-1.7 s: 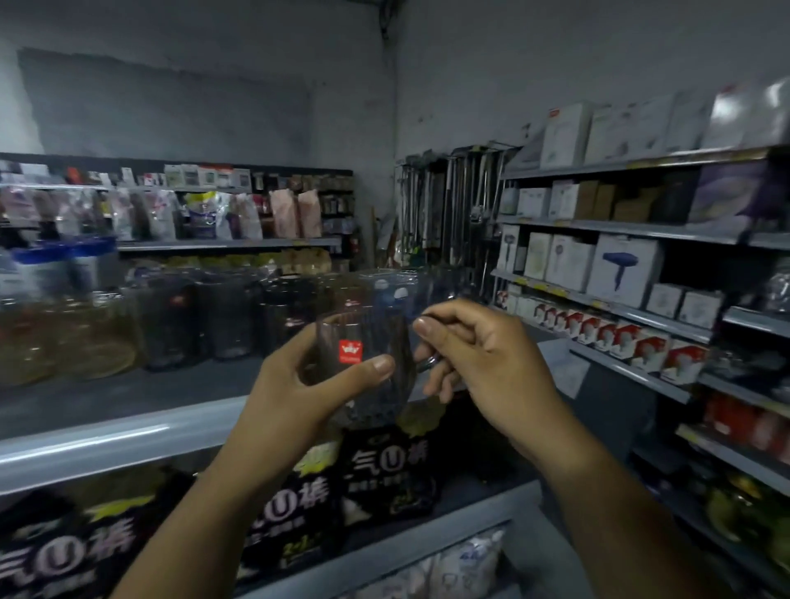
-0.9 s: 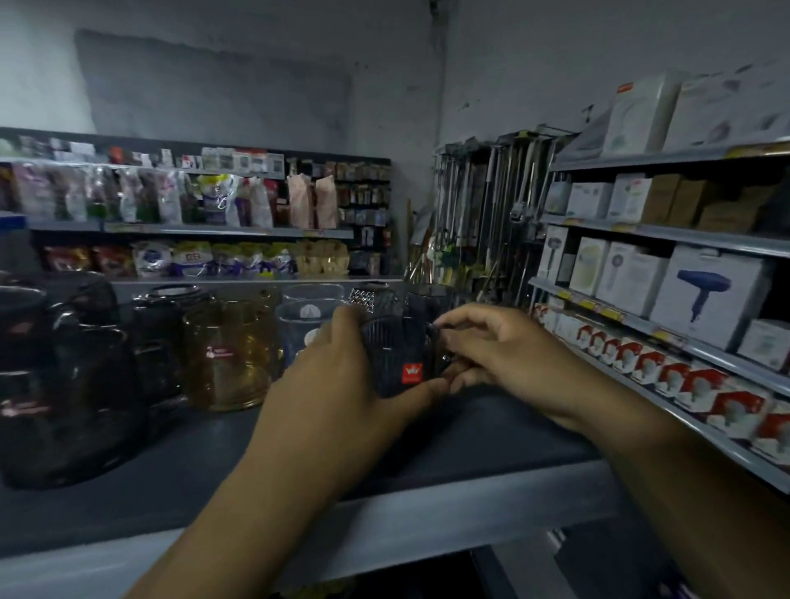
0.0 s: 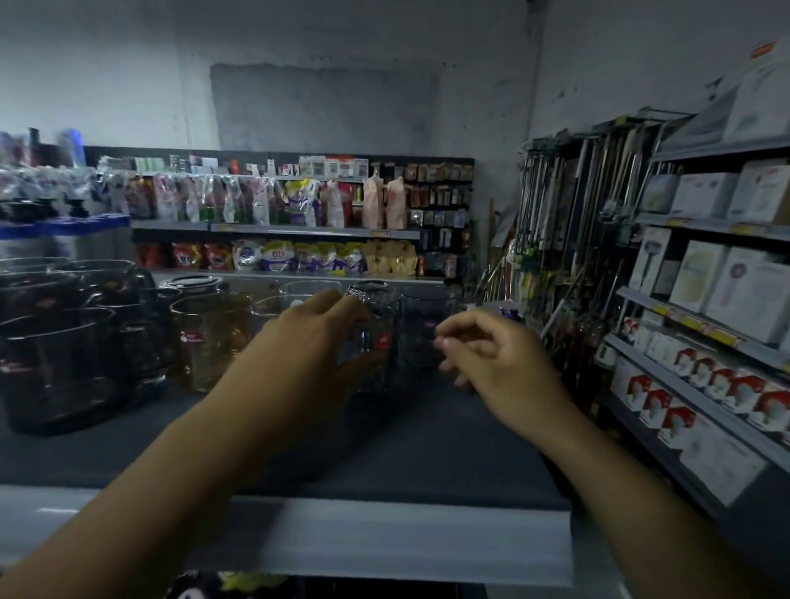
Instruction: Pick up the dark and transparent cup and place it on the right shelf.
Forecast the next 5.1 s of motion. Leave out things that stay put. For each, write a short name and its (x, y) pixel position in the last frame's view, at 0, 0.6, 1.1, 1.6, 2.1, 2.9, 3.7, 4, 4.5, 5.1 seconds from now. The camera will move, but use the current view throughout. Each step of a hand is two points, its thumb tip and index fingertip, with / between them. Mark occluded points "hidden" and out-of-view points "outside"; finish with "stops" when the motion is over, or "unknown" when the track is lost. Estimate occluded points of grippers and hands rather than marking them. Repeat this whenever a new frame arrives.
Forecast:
clear ribbed glass mug with red label: (367, 352) (366, 351) (366, 351) (366, 351) (362, 345) (365, 344) (360, 292) (355, 299) (375, 351) (352, 351)
smoky grey glass cup: (426, 327) (426, 327) (432, 325) (450, 276) (479, 304) (433, 322) hidden hidden hidden hidden
blue square glass cup: (278, 314) (278, 314) (278, 314) (278, 314) (278, 314) (278, 314) (278, 314) (278, 314) (294, 346) (293, 345)
left hand: (382, 364)/(369, 324) (456, 302)/(447, 249) (450, 326)/(458, 287) (468, 261)/(426, 241) (407, 326)/(401, 299) (383, 369)/(395, 295) (374, 290)/(350, 239) (350, 285)/(325, 247) (294, 343)/(296, 322) (283, 332)/(288, 324)
right hand: (445, 341)/(438, 335) (475, 317)/(483, 301) (470, 337)/(473, 322) (478, 253)/(463, 259) (454, 285)/(474, 283) (414, 340)/(453, 305) (415, 289)/(411, 308) (369, 255)/(360, 269) (335, 347)/(377, 291) (332, 359)/(381, 292)

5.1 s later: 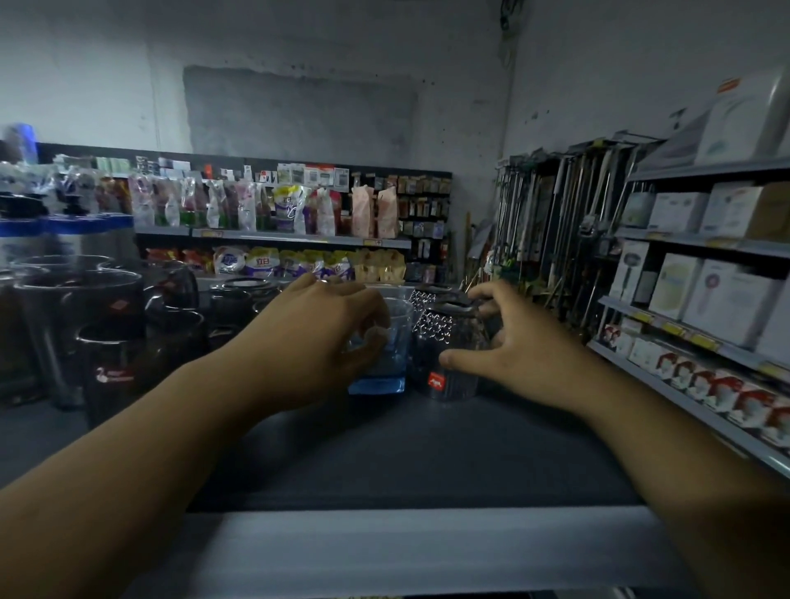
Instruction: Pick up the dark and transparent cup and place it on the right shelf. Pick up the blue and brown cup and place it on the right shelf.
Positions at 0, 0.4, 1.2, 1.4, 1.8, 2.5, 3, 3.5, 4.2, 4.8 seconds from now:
blue square glass cup: (378, 348) (377, 351) (371, 369) (359, 379) stops
blue square glass cup: hidden hidden hidden (382, 310) (361, 297) (375, 273) (371, 201) (388, 253) (377, 298) hidden
left hand: (386, 333)/(383, 325) (384, 330)/(383, 326) (377, 349)/(378, 349) (376, 321)/(371, 321) (354, 296)/(361, 277) (377, 285)/(378, 231) (380, 210)/(377, 235) (328, 290)/(321, 281) (327, 287)/(324, 294) (401, 336)/(407, 308)
right hand: (435, 361)/(465, 293) (435, 356)/(464, 299) (422, 314)/(426, 278) (401, 296)/(396, 282) (379, 310)/(376, 307) (390, 265)/(392, 245) (390, 197)/(380, 216) (380, 256)/(385, 228) (357, 304)/(360, 267) (367, 303)/(371, 296)

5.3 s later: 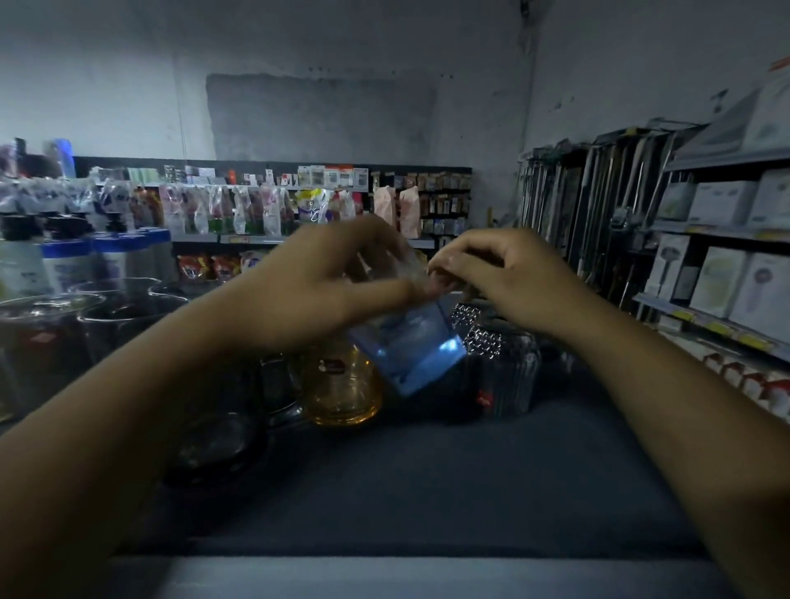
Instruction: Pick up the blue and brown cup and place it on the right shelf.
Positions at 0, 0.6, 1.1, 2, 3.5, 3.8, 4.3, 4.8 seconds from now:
blue square glass cup: (401, 327) (403, 249) (431, 309) (423, 376) stops
amber glass mug: hidden hidden hidden (355, 309) (336, 220) (346, 239) (346, 306) (356, 316)
left hand: (433, 281)/(420, 260) (339, 175)/(364, 243) (370, 317)/(360, 319) (368, 287)/(367, 250) (319, 174)/(308, 187) (301, 276)/(291, 277) (299, 304)/(278, 310) (302, 306)/(285, 314)
right hand: (444, 256)/(433, 268) (426, 249)/(418, 227) (435, 310)/(414, 250) (389, 299)/(393, 290) (353, 178)/(334, 196) (335, 234)/(363, 209) (324, 308)/(337, 283) (336, 317)/(348, 312)

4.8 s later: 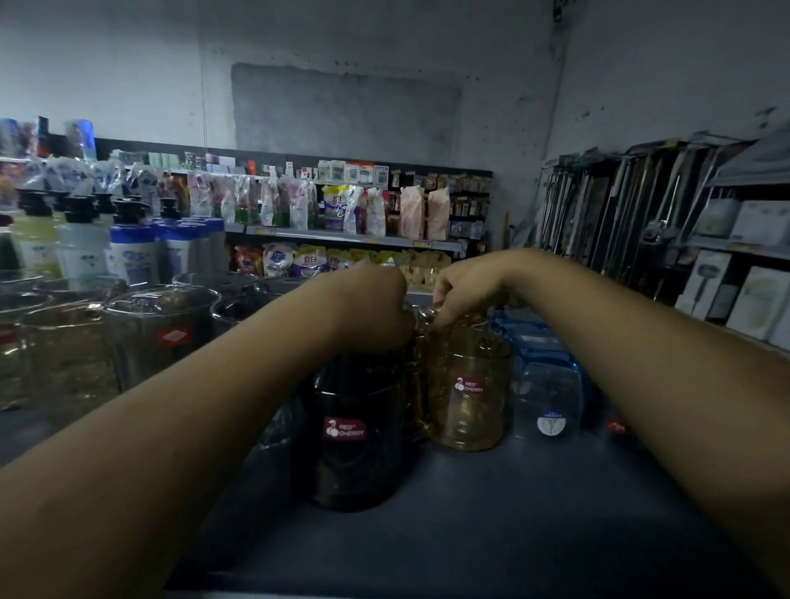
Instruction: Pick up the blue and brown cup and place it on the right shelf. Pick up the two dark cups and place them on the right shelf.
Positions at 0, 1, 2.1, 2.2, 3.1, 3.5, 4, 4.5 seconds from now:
amber glass mug: (454, 324) hidden (463, 352) stops
amber glass mug: (467, 390) (470, 392) (507, 295) (515, 312) (482, 404) (480, 399) (447, 388) (482, 437)
dark glass mug with cherry label: (352, 430) (352, 430) (352, 430) (352, 430) (342, 424) (338, 431) (237, 450) (142, 460)
left hand: (415, 312)/(394, 319) (505, 385)/(506, 330) (543, 348)/(446, 259) (508, 413)/(436, 294) (355, 454)/(344, 388) (363, 452)/(332, 403) (257, 474)/(211, 445) (183, 470)/(157, 426)
right hand: (432, 324)/(439, 319) (501, 326)/(486, 330) (573, 261)/(521, 258) (567, 284)/(532, 253) (446, 393)/(462, 350) (448, 412)/(472, 350) (411, 406)/(418, 344) (371, 368)/(370, 360)

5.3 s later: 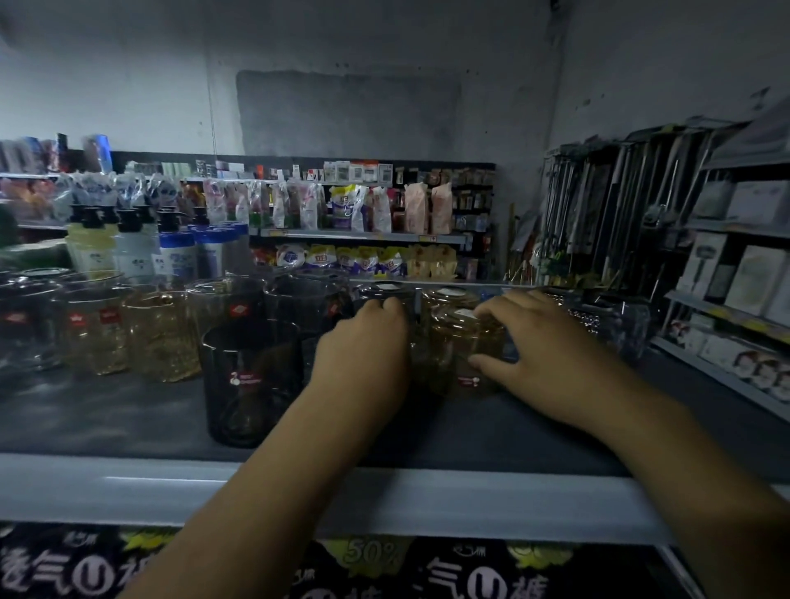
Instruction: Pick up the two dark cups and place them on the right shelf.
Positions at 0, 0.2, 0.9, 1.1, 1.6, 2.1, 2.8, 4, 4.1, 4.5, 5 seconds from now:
dark glass mug with cherry label: (385, 346) (389, 342) (396, 316) (397, 305) (405, 331) (372, 350) (374, 357) hidden hidden (374, 313) (374, 313)
dark glass mug with cherry label: (251, 384) (251, 384) (251, 384) (251, 384) (251, 384) (248, 381) (249, 380) (307, 310) (350, 316) (420, 370) (384, 376)
left hand: (396, 349)/(393, 313) (398, 335)/(395, 314) (370, 315)/(373, 320) (368, 320)/(389, 324) (251, 381)/(225, 348) (274, 405)/(231, 329) (283, 407)/(229, 335) (294, 313)/(267, 334) (337, 321)/(304, 345) (320, 353)/(280, 340) (366, 404)/(370, 348)
right hand: (465, 355)/(469, 310) (463, 348)/(469, 310) (437, 284)/(440, 281) (435, 276)/(417, 283) (360, 289)/(413, 291) (324, 325)/(390, 331) (369, 336)/(387, 319) (357, 285)/(344, 295) (353, 293)/(350, 285) (357, 368)/(372, 282) (392, 323)/(395, 298)

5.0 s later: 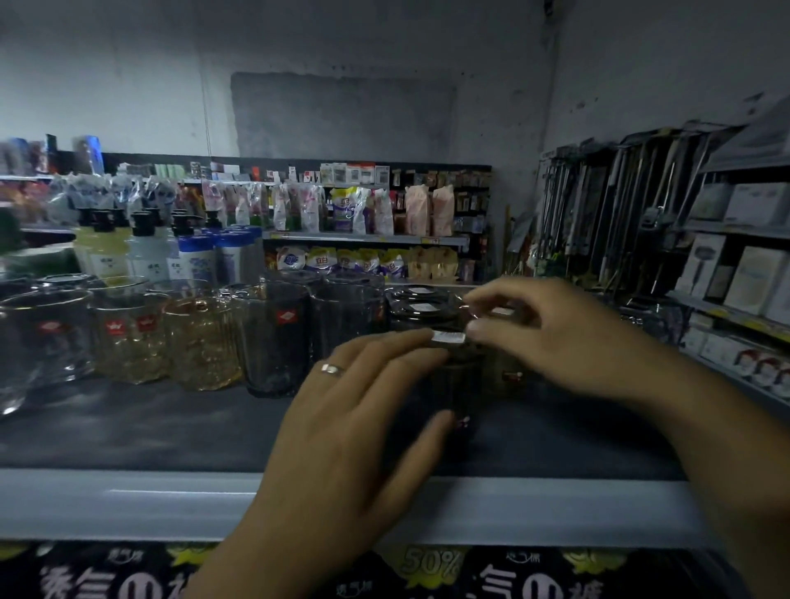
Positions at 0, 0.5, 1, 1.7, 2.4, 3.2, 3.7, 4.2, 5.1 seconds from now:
smoky grey glass cup: (657, 324) (657, 324) (657, 324) (657, 324) (657, 324) hidden hidden hidden (675, 333)
blue square glass cup: (540, 304) (540, 304) (540, 304) (540, 304) (540, 304) (552, 318) (562, 315) (555, 320) hidden
dark glass mug with cherry label: (444, 383) (436, 376) (439, 376) (432, 385) (427, 394) (427, 394) (427, 394) hidden hidden
left hand: (443, 413)/(443, 356) (424, 398)/(436, 339) (431, 400)/(438, 342) (519, 360)/(505, 313) (529, 302)/(527, 293) (509, 304)/(496, 310) (575, 307)/(561, 306) (645, 294)/(613, 290) (657, 305)/(632, 302)
right hand: (455, 330)/(452, 304) (477, 326)/(424, 299) (474, 329)/(421, 303) (527, 351)/(510, 313) (579, 325)/(566, 294) (551, 298)/(554, 311) (635, 299)/(613, 280) (645, 288)/(623, 296) (667, 318)/(653, 295)

